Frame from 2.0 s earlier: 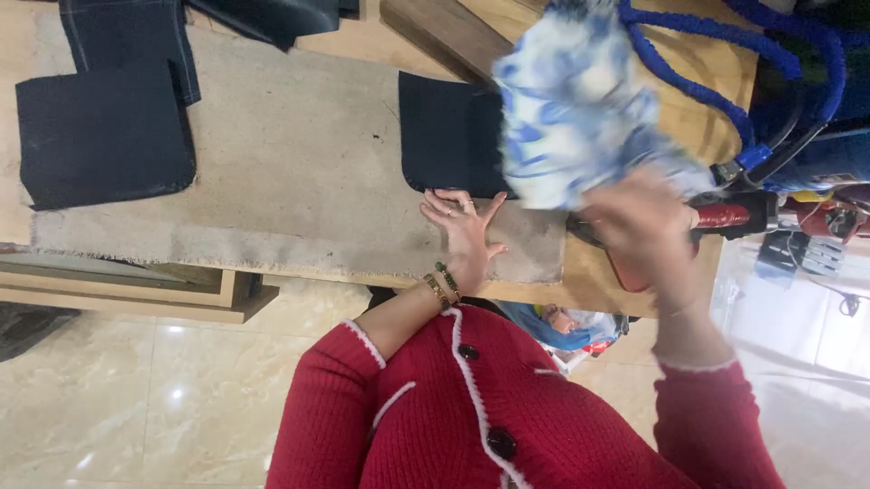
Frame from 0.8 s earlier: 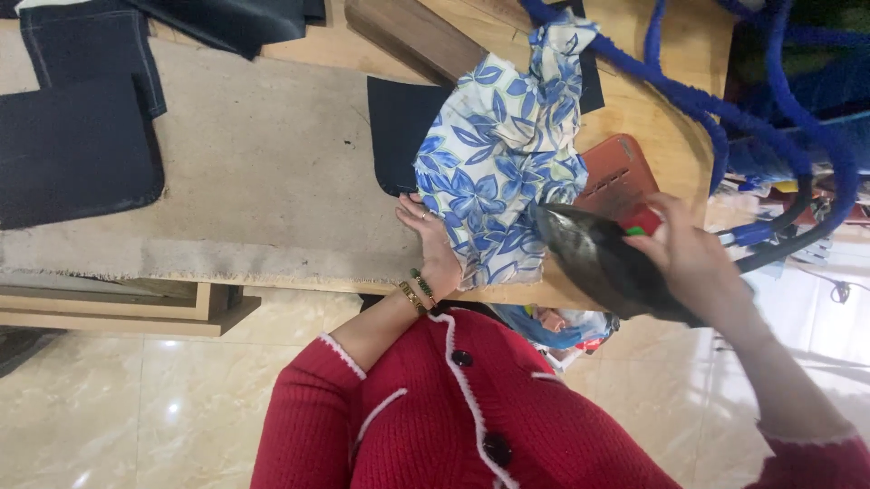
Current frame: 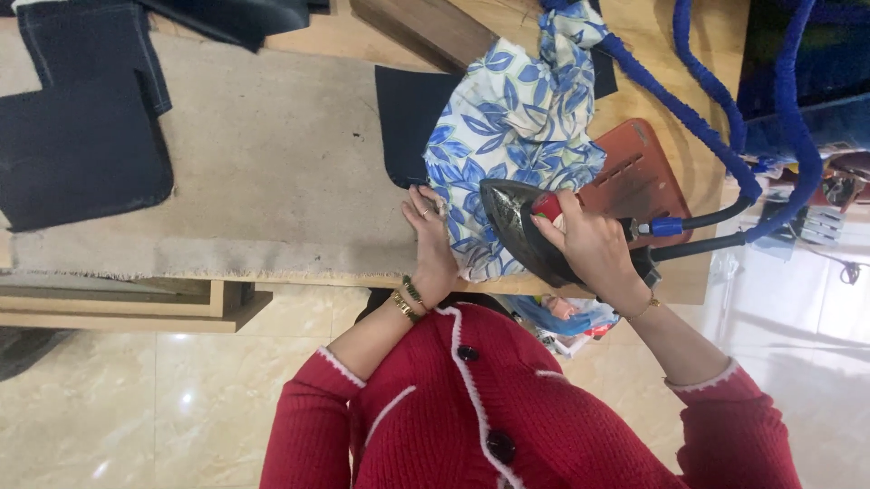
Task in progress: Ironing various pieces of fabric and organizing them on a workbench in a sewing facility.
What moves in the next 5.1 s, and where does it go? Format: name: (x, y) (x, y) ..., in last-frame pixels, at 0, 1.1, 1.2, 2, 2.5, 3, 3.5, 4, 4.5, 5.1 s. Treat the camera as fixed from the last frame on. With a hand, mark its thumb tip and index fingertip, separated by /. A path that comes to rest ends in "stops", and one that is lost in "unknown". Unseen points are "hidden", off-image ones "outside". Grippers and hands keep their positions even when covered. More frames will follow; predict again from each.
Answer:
steam iron with red handle: (557, 234) (518, 206) stops
dark navy fabric pocket piece: (406, 120) (406, 120) (406, 120) (394, 118) (395, 115) (390, 130) (395, 124) (395, 121) (398, 127) (396, 129)
left hand: (446, 233)/(434, 198) (430, 223)/(420, 207) (413, 215)/(409, 198) (393, 173)/(385, 163) (386, 164)/(386, 157) (387, 163)/(392, 154) (386, 163)/(392, 154) (392, 128)/(379, 125) (382, 125)/(378, 126) (382, 125)/(378, 127)
right hand: (540, 222)/(558, 206) (488, 210)/(509, 190) (479, 212)/(499, 194) (480, 220)/(493, 187) (485, 213)/(486, 181) (380, 91)/(409, 101) (390, 88)/(393, 82) (377, 67)/(388, 86) (386, 113)/(390, 106) (381, 108)/(387, 103)

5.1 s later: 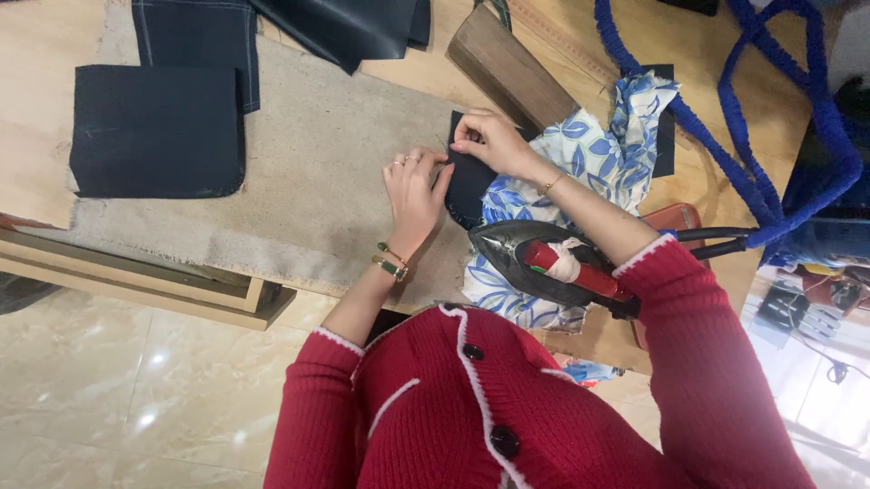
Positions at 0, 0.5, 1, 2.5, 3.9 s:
steam iron with red handle: (556, 265) (556, 265) (556, 265) (556, 265) (535, 260)
left hand: (450, 165)/(446, 165) (452, 245)/(450, 222) (455, 200)/(455, 191) (460, 212)/(467, 135) (457, 211)/(465, 135)
right hand: (451, 147)/(458, 144) (459, 148)/(463, 142) (463, 145)/(469, 142) (499, 166)/(492, 157) (512, 263)/(527, 243)

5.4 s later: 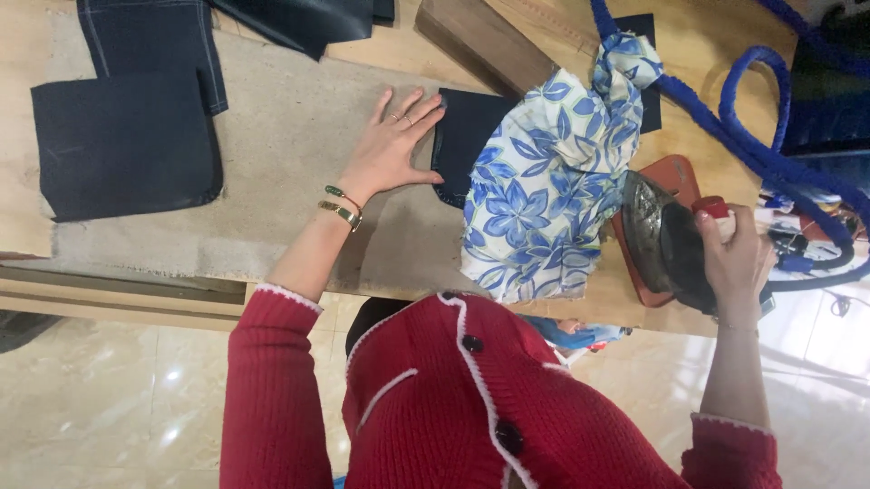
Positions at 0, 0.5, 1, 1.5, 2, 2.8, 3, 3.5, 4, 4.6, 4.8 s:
blue and white floral cloth: (551, 181) (551, 181) (551, 181) (551, 181) (551, 181) (551, 181) (551, 181) (553, 168) (566, 152) (536, 159) (517, 159)
left hand: (443, 183)/(444, 110) (446, 192)/(442, 109) (439, 151)/(446, 110) (443, 168)/(443, 109) (446, 170)/(442, 107) (444, 167)/(445, 109) (444, 177)/(445, 108) (443, 184)/(444, 106) (441, 185)/(446, 105) (438, 184)/(444, 106) (408, 158)/(443, 105)
right hand: (703, 213)/(725, 214) (446, 245)/(452, 206) (429, 233)/(439, 199) (429, 234)/(439, 200) (430, 234)/(438, 200) (430, 234)/(437, 200) (431, 234)/(438, 200) (462, 253)/(476, 245) (610, 225)/(601, 226) (456, 225)/(455, 219) (417, 250)/(419, 215)

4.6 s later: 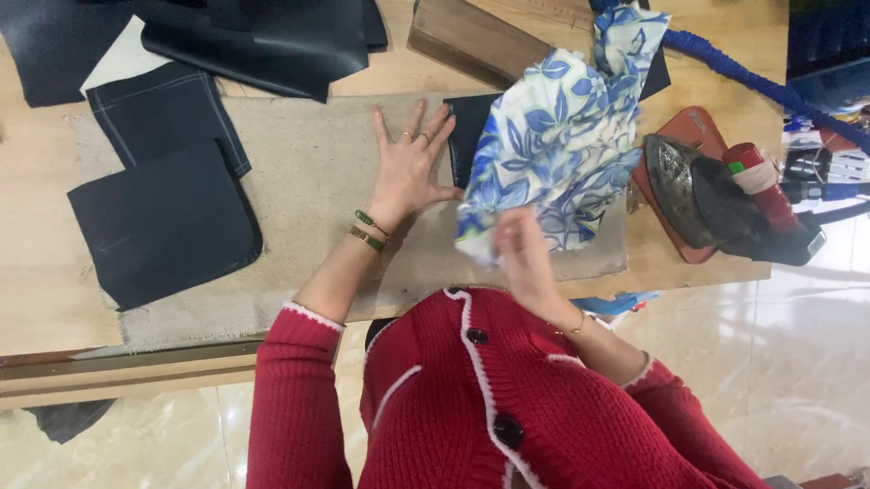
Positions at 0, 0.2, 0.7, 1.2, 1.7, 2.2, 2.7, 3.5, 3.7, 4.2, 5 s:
blue and white floral cloth: (557, 149) (536, 149) stops
steam iron with red handle: (725, 200) (725, 200) (723, 199) (616, 233) (564, 213) (538, 205) (523, 191) (520, 184) (519, 180) (519, 175) (524, 170)
left hand: (464, 195)/(455, 120) (430, 177)/(454, 119) (443, 180)/(452, 119) (450, 173)/(453, 118) (426, 172)/(457, 118) (447, 143)/(454, 125) (439, 105)/(441, 119) (447, 112)/(440, 92) (448, 111)/(441, 95) (445, 108)/(441, 95) (443, 105)/(442, 96)
right hand: (496, 234)/(494, 230) (465, 267)/(460, 234) (721, 181)/(747, 172) (626, 222)/(637, 195) (536, 227)/(557, 202) (509, 216)/(531, 190) (493, 192)/(519, 174) (488, 182)/(514, 162) (488, 178)/(513, 157) (482, 180)/(507, 157) (485, 170)/(513, 152)

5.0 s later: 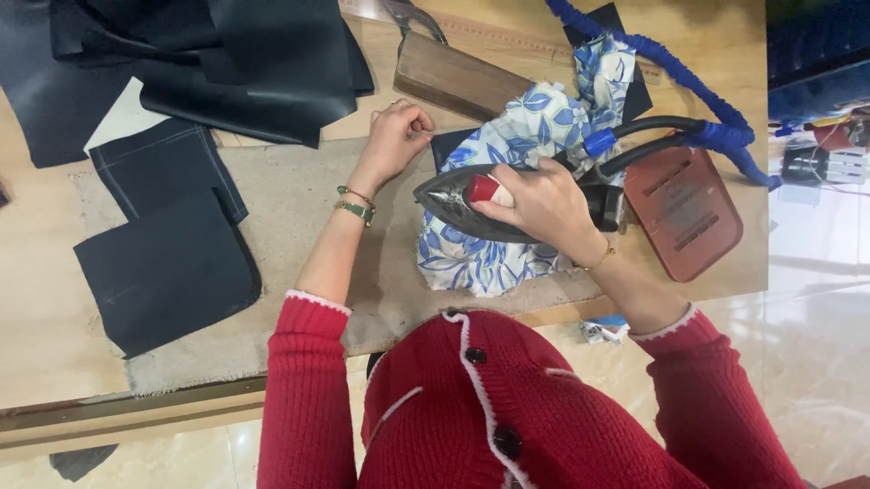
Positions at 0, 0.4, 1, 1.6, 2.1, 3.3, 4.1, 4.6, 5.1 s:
steam iron with red handle: (511, 202) (510, 202) (510, 193) (519, 232) (507, 206) (511, 215) (535, 229) (547, 226) (541, 223)
blue fabric-covered iron hose: (682, 75) (682, 75) (682, 75) (682, 75) (682, 75) (682, 75) (682, 75) (682, 75) (644, 69)
left hand: (432, 139)/(430, 131) (433, 138)/(432, 134) (434, 139)/(432, 134) (430, 137)/(432, 133) (430, 138)/(431, 132) (431, 138)/(432, 131) (558, 244)/(547, 186) (558, 235)/(538, 197) (552, 228)/(530, 209)
right hand: (474, 205)/(499, 185) (474, 205)/(500, 185) (476, 194)/(505, 171) (488, 245)/(508, 222) (472, 207)/(497, 186) (475, 222)/(476, 181) (483, 235)/(500, 217) (649, 213)/(668, 172) (799, 158)/(808, 142)

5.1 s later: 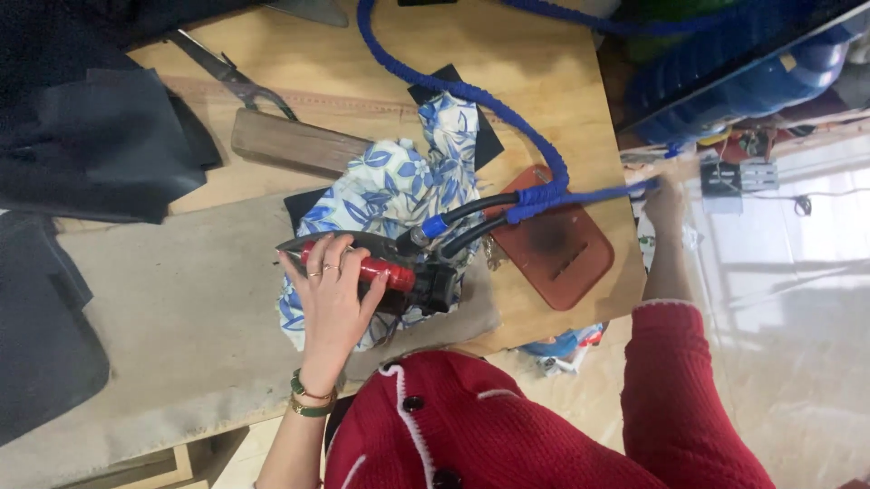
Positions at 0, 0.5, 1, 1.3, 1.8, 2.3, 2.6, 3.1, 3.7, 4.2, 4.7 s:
steam iron with red handle: (370, 272) (364, 267) (353, 276) (338, 281) (336, 273) (346, 278) (346, 279) (341, 267) (354, 286) (381, 300) (388, 305)
blue fabric-covered iron hose: (510, 115) (445, 117) (313, 120) (346, 141) stops
left hand: (387, 275)/(366, 258) (387, 268)/(366, 253) (384, 268)/(360, 244) (282, 246)/(275, 234) (301, 205)/(279, 197) (298, 206)/(278, 195) (297, 203)/(277, 194) (296, 202)/(277, 191) (294, 201)/(276, 189) (290, 200)/(275, 189) (286, 265)/(271, 257)

